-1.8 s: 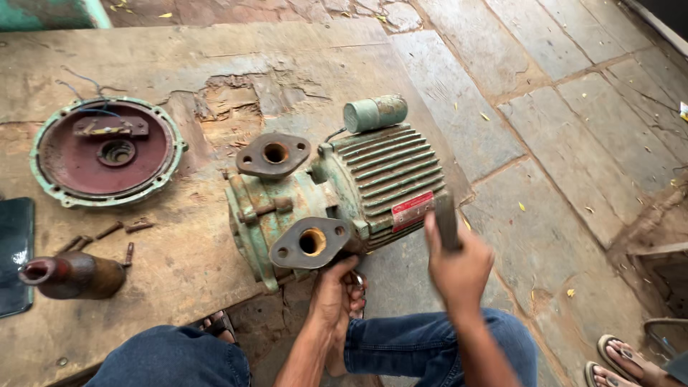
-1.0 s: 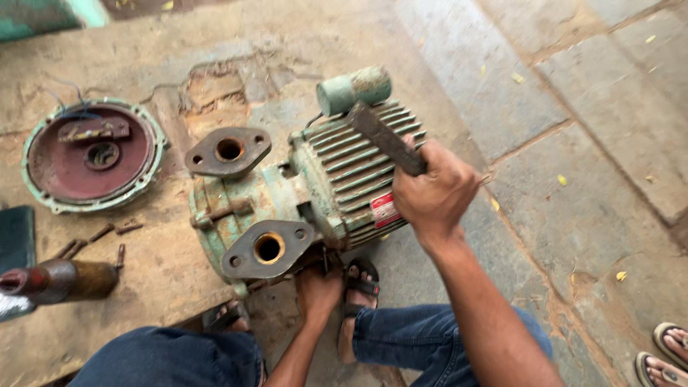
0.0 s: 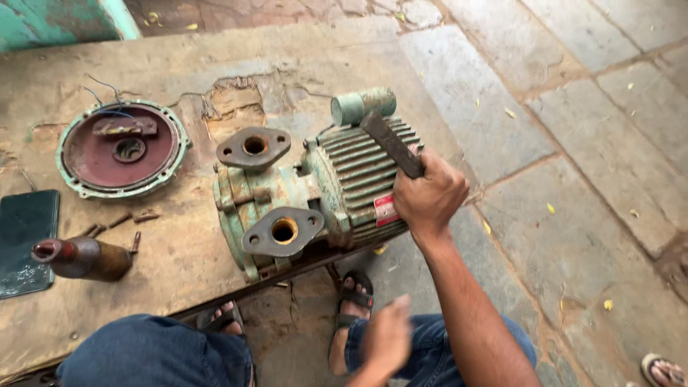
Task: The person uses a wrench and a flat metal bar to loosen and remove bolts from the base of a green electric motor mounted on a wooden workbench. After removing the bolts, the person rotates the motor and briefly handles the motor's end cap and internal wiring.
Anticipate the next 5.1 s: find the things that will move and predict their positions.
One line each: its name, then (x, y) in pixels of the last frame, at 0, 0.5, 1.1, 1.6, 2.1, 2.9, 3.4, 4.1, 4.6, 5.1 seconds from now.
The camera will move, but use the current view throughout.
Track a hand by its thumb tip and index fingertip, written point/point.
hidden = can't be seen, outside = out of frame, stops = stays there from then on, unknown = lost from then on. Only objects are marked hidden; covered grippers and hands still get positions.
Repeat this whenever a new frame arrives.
flat metal bar: (392, 145) (392, 143) (406, 148) (319, 307) (331, 288) (350, 298) (399, 265) (380, 322) (356, 327) (352, 299)
steel wrench: (312, 262) (311, 266) (320, 268) (318, 268) (318, 262) (316, 265) (302, 273) (328, 273) (341, 279) (336, 267)
left hand: (405, 302)/(408, 304) (311, 276)/(303, 297) (328, 255)/(323, 281) (324, 253)/(321, 263) (324, 256)/(318, 257) (321, 252)/(316, 255) (308, 267)/(306, 258) (320, 262)/(332, 272) (323, 251)/(335, 269) (325, 248)/(337, 268)
right hand: (411, 149)/(418, 169) (413, 151)/(416, 179) (401, 172)/(417, 199) (329, 322)/(350, 323) (337, 303)/(359, 311) (356, 308)/(374, 314) (401, 284)/(402, 306) (380, 335)/(381, 346) (352, 339)/(365, 343) (353, 314)/(362, 318)

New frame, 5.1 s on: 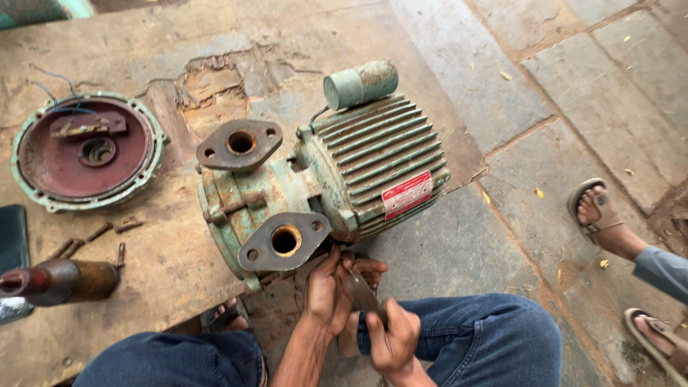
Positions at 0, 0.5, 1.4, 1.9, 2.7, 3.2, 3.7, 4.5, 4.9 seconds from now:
flat metal bar: (367, 298) (394, 297) (401, 307) (357, 274) (384, 275) (390, 302) (355, 315) (369, 338) (362, 292)
steel wrench: (346, 264) (336, 252) (310, 254) (314, 255) (332, 266) (328, 263) (339, 272) (339, 276) (337, 278)
left hand: (332, 246)/(348, 266) (347, 255)/(357, 281) (312, 280)/(307, 283) (311, 283)/(305, 284) (337, 278)/(336, 300) (333, 290)/(329, 300) (333, 249)/(346, 265) stops
right hand: (371, 315)/(378, 315) (395, 315)/(386, 319) (403, 324)/(395, 325) (366, 294)/(361, 315) (386, 300)/(374, 314) (377, 328)/(368, 325) (348, 322)/(356, 337) (338, 302)/(346, 313) (337, 301)/(341, 307)

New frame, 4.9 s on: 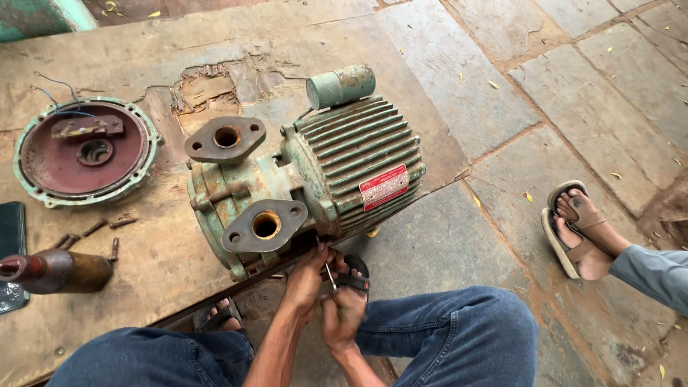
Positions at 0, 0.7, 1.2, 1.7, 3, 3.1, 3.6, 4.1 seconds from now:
flat metal bar: (353, 284) (356, 325) (383, 310) (386, 302) (390, 261) (394, 266) (386, 284) (378, 288)
steel wrench: (328, 269) (331, 271) (329, 263) (323, 259) (342, 264) (344, 260) stops
left hand: (323, 240)/(333, 257) (324, 243)/(333, 261) (325, 262)/(325, 261) (319, 252)/(337, 265) (330, 248)/(345, 254) (333, 244)/(345, 249) (327, 241)/(337, 244) (329, 242)/(338, 244)
right hand: (328, 293)/(332, 298) (333, 299)/(333, 301) (350, 291)/(354, 308) (351, 294)/(348, 311) (360, 270)/(350, 291) (359, 276)/(351, 292) (353, 286)/(358, 310) (353, 286)/(362, 308)

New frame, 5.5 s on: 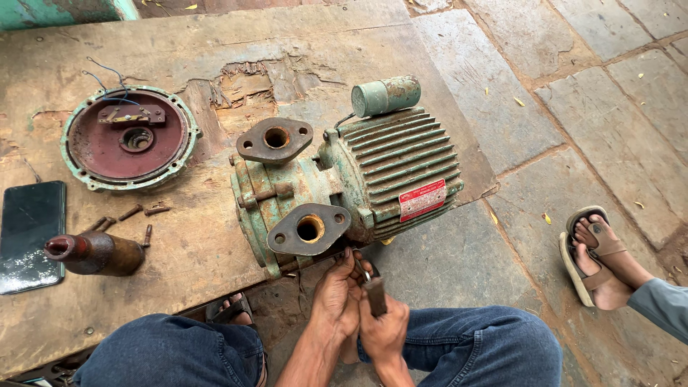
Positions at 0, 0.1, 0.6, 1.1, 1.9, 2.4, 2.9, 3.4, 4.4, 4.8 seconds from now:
flat metal bar: (376, 297) (369, 286) (370, 293) (422, 283) (420, 162) (428, 159) (433, 155) (429, 155) (378, 298) (366, 310)
steel wrench: (361, 267) (357, 262) (360, 267) (356, 268) (339, 264) (329, 258) (316, 250) (348, 304) (339, 256) (346, 273)
left hand: (348, 250)/(356, 257) (348, 249)/(357, 256) (344, 250)/(353, 255) (353, 244)/(362, 252) (350, 274)/(346, 290) (335, 268)/(332, 285) (356, 278)/(342, 271) (363, 308)/(354, 322) (342, 266)/(350, 288) (345, 255)/(354, 275)
right hand: (364, 291)/(364, 301) (364, 289)/(365, 298) (369, 287)/(370, 293) (402, 272)/(408, 293) (453, 154)/(456, 180) (460, 155)/(459, 175) (460, 153)/(460, 175) (455, 155)/(458, 176) (359, 306)/(357, 310) (351, 308)/(351, 319)

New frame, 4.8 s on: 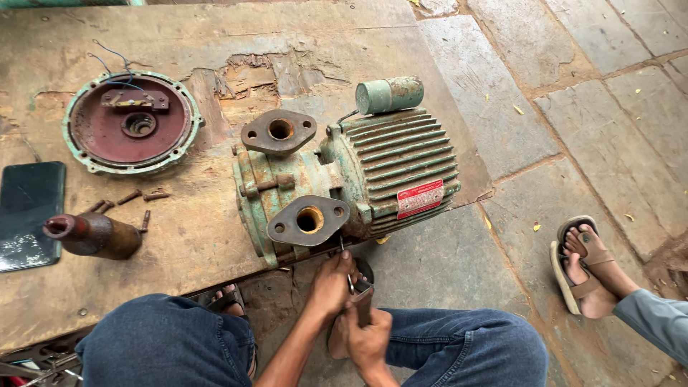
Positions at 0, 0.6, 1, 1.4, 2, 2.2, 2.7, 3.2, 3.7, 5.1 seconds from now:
flat metal bar: (363, 306) (346, 293) (389, 306) (392, 287) (377, 284) (374, 277) (389, 280) (367, 302) (357, 298) (354, 294)
steel wrench: (346, 269) (347, 268) (347, 266) (343, 251) (336, 256) (321, 256) (335, 257) (335, 251) (334, 250) (347, 264)
left hand: (346, 251)/(353, 272) (343, 248)/(350, 270) (345, 250)/(354, 271) (351, 261)/(358, 275) (347, 265)/(340, 268) (333, 266)/(331, 274) (340, 269)/(334, 282) (338, 255)/(341, 272) (337, 261)/(338, 271) (348, 249)/(348, 251)
right hand: (349, 303)/(348, 315) (335, 293)/(333, 293) (362, 288)/(356, 297) (361, 279)/(348, 291) (354, 281)/(352, 278) (352, 275)/(346, 283) (358, 280)/(350, 277) (338, 297)/(339, 310) (341, 288)/(338, 295) (337, 290)/(335, 288)

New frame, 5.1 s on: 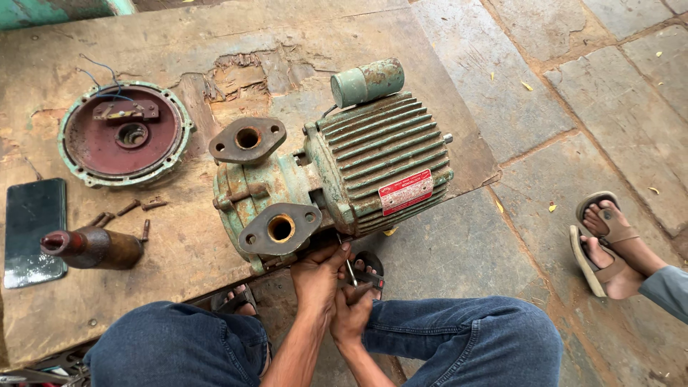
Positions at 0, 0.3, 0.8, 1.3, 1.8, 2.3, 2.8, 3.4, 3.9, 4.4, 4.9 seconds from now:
flat metal bar: (358, 292) (373, 332) (375, 347) (365, 285) (386, 273) (381, 290) (380, 276) (454, 304) (430, 285) (424, 294) (398, 291)
steel wrench: (347, 263) (348, 266) (346, 267) (346, 265) (345, 257) (347, 260) (339, 254) (364, 252) (348, 270) (335, 257) (340, 256)
left hand: (347, 248)/(348, 250) (346, 247)/(347, 249) (345, 249)/(347, 256) (344, 249)/(346, 253) (352, 260)/(361, 270) (357, 265)/(359, 277) (349, 259)/(353, 273) (379, 254)/(383, 276) (347, 285)/(346, 298) (339, 272)/(333, 262) (347, 272)/(345, 277)
right hand: (340, 290)/(338, 288) (339, 292)/(339, 303) (342, 292)/(345, 295) (341, 291)/(344, 304) (359, 283)/(345, 294) (358, 286)/(354, 285) (353, 285)/(349, 293) (416, 282)/(412, 305) (392, 277)/(391, 298) (386, 287)/(386, 313) (361, 294)/(367, 312)

